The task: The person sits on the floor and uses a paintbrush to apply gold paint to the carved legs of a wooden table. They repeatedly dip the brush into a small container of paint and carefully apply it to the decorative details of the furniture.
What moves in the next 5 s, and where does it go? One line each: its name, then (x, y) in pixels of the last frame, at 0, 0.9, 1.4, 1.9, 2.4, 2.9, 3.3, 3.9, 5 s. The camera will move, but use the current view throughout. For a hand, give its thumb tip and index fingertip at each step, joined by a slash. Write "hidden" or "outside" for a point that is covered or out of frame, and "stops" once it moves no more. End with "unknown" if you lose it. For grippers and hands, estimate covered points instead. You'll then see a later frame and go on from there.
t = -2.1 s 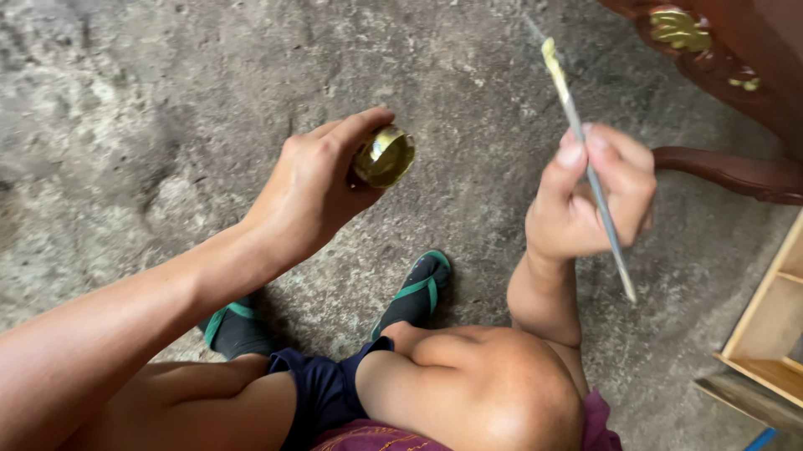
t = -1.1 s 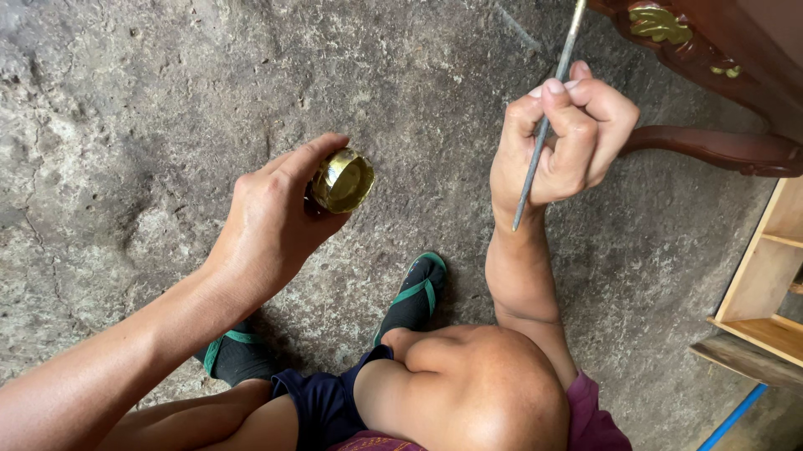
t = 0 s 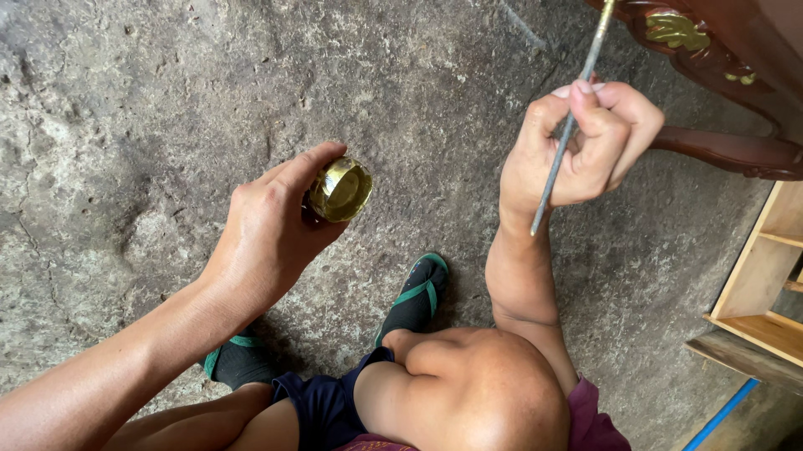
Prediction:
small container of gold paint: (339, 190) (330, 169) (324, 163) (326, 162) (322, 156) (329, 162) (328, 166) (330, 169) (331, 173)
thin gray paintbrush: (572, 115) (543, 190) (456, 217) (476, 193) (504, 155) (609, 103) (617, 93) (632, 102) (646, 98)
left hand: (343, 218)/(339, 145) (343, 202)/(332, 123) (335, 188)/(322, 120) (337, 187)/(322, 114) (336, 191)/(315, 103) (340, 197)/(324, 114) (339, 198)/(323, 116) (339, 200)/(323, 119) (339, 202)/(325, 125)
right hand: (582, 84)/(574, 89) (518, 183)/(536, 177) (400, 193)/(423, 188) (427, 182)/(446, 174) (500, 148)/(501, 147) (599, 85)/(614, 88) (606, 68)/(620, 71) (626, 74)/(635, 81) (646, 57)/(636, 82)

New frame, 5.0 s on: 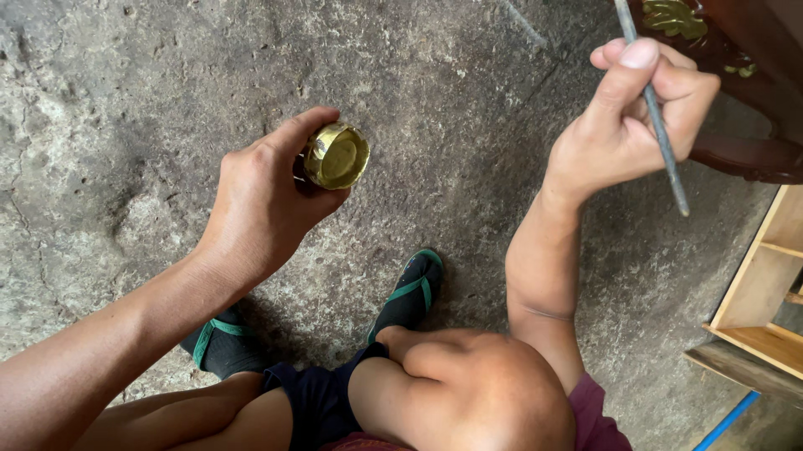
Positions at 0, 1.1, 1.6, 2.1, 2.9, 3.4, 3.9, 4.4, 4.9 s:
small container of gold paint: (336, 158) (329, 157) (330, 156) (328, 156) (336, 139) (333, 137) (327, 142) (332, 145) (329, 149)
thin gray paintbrush: (646, 85) (649, 52) (644, 67) (632, 90) (462, 193) (496, 148) (570, 124) (608, 97) (620, 105)
left hand: (343, 187)/(332, 110) (339, 191)/(327, 111) (339, 192)/(327, 110) (338, 191)/(324, 109) (345, 168)/(330, 90) (345, 167)/(328, 85) (341, 179)/(319, 90) (341, 184)/(323, 96) (340, 186)/(323, 99)
right hand: (647, 44)/(636, 71) (671, 56)/(641, 65) (666, 65)/(640, 79) (639, 85)/(634, 82) (406, 171)/(421, 163) (470, 148)/(478, 142) (570, 124)/(576, 111) (602, 82)/(613, 80) (613, 85)/(628, 86)

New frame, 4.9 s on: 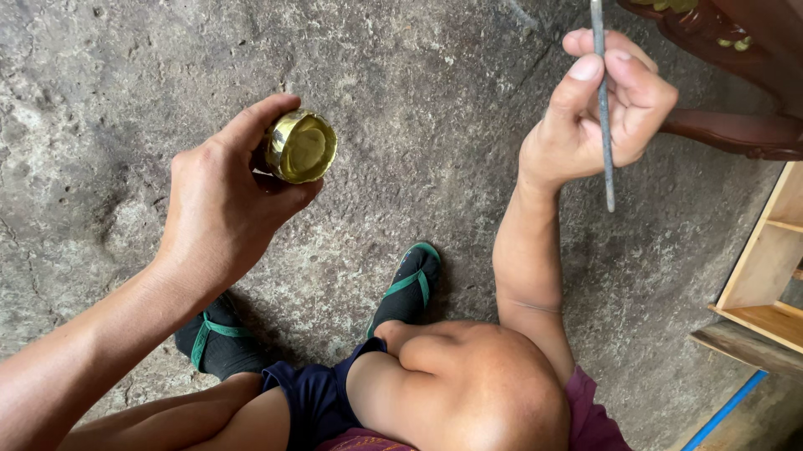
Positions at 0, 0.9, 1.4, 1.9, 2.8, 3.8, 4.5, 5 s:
thin gray paintbrush: (602, 85) (557, 86) (559, 83) (563, 84) (606, 77) (561, 86) (563, 81) (574, 93)
left hand: (315, 185)/(289, 96) (317, 188)/(296, 103) (319, 189)/(295, 107) stops
right hand: (594, 64)/(611, 63) (550, 63)/(561, 67) (558, 47)/(564, 53) (565, 52)/(567, 58) (590, 53)/(616, 52) (556, 64)/(565, 71) (561, 50)/(568, 58) (570, 58)/(575, 65)

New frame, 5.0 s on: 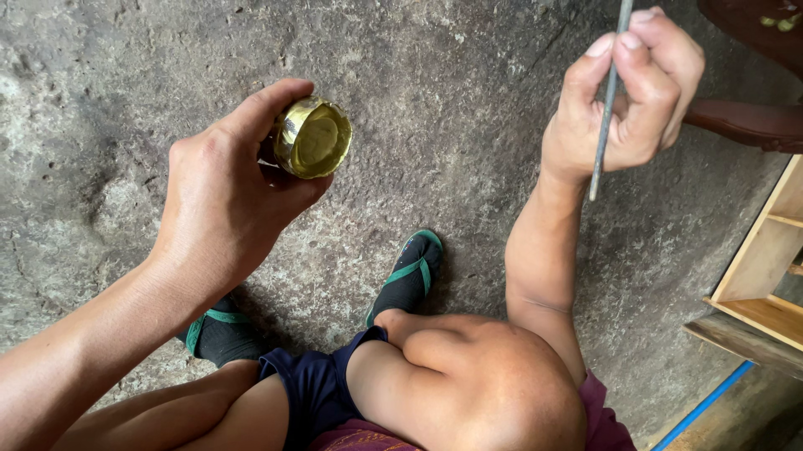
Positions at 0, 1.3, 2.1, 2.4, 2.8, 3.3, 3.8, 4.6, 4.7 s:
small container of gold paint: (312, 138) (310, 139) (309, 137) (307, 137) (301, 136) (302, 139) (301, 140) (341, 157) (338, 156)
thin gray paintbrush: (614, 73) (603, 83) (610, 77) (604, 73) (581, 72) (586, 59) (587, 80) (466, 115) (486, 109)
left hand: (325, 177)/(305, 84) (322, 177)/(301, 83) (320, 178)/(302, 85) (320, 177)/(302, 83) (316, 177)/(296, 86) (314, 180)/(295, 85) (314, 180)/(294, 87) (362, 211)/(353, 106) (357, 208)/(349, 105)
right hand: (612, 33)/(619, 41) (600, 45)/(617, 52) (618, 30)/(626, 43) (611, 40)/(620, 50) (567, 48)/(588, 53) (570, 23)/(588, 30) (574, 41)/(595, 51) (471, 128)/(476, 116) (490, 120)/(495, 110)

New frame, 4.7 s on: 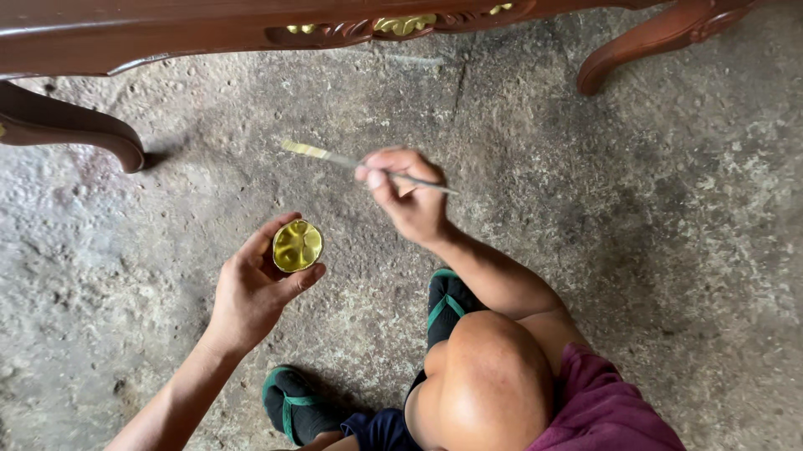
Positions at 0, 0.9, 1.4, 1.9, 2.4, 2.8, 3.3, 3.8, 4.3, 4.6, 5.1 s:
small container of gold paint: (296, 246) (293, 239) (292, 240) (291, 243) (290, 242) (294, 246) (296, 229) (306, 231) (301, 232) (298, 230) (289, 236)
thin gray paintbrush: (368, 169) (468, 107) (470, 109) (479, 106) (477, 100) (484, 118) (439, 181) (377, 245) (399, 217) (415, 190) (490, 149)
left hand: (319, 271)/(296, 213) (314, 263)/(291, 213) (311, 264)/(289, 212) (311, 267)/(288, 215) (312, 267)/(288, 218) (312, 268)/(290, 217) (312, 255)/(289, 206) (316, 250)/(290, 204) (314, 250)/(286, 202) (311, 248)/(282, 200) (308, 255)/(281, 207)
right hand: (376, 173)/(374, 166) (460, 106)/(467, 102) (464, 112)/(474, 107) (471, 108)/(482, 103) (478, 109)/(487, 105) (482, 119)/(493, 114) (433, 184)/(444, 175) (344, 238)/(352, 229) (373, 218)/(387, 208) (407, 190)/(410, 188) (490, 155)/(497, 146)

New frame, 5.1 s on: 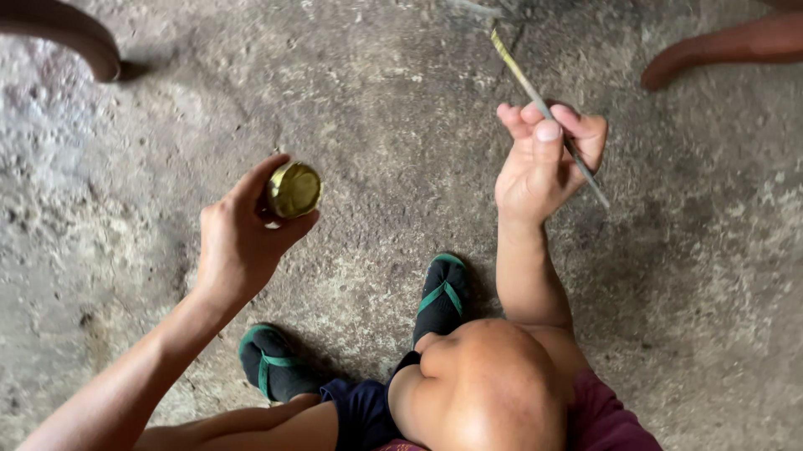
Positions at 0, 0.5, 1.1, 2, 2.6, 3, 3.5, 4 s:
thin gray paintbrush: (550, 118) (541, 107) (539, 107) (534, 103) (526, 105) (531, 110) (552, 102) (564, 104)
right hand: (548, 126)/(560, 116) (534, 101)/(544, 102) (531, 97)/(540, 96) (526, 94)/(537, 93) (519, 96)/(529, 95) (527, 101)/(528, 104) (547, 86)/(545, 95) (557, 84)/(554, 94)

